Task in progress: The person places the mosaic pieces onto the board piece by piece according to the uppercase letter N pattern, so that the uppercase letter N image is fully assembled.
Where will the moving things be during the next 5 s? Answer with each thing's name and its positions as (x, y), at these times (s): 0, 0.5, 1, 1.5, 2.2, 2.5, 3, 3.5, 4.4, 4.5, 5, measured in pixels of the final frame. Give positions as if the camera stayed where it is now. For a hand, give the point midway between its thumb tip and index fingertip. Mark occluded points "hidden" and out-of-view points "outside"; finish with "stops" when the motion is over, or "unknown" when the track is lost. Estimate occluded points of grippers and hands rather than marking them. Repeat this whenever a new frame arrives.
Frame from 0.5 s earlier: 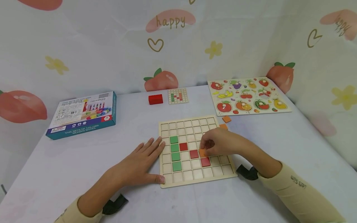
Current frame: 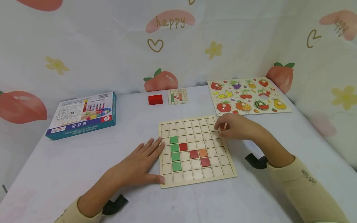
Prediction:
orange square mosaic tile: (223, 128) (223, 129) (225, 130) (224, 131) (210, 137) (203, 142) (201, 145) stops
orange square mosaic tile: (226, 119) (226, 119) (226, 119) (226, 119) (226, 119) (226, 119) (226, 119) (227, 121) (227, 124) (226, 126) (222, 128)
right hand: (216, 134) (224, 131) (225, 131) (225, 130) (210, 136) (203, 142) (201, 144) (218, 125) (227, 126) (226, 126) (222, 126)

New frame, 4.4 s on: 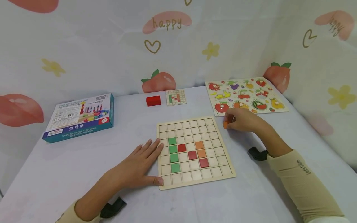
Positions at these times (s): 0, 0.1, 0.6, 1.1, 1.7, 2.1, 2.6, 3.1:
orange square mosaic tile: (225, 125) (224, 126) (220, 128) (214, 130) (201, 137) (198, 138) stops
right hand: (225, 126) (224, 126) (220, 127) (214, 130) (201, 136) (198, 138) (197, 140) (195, 143)

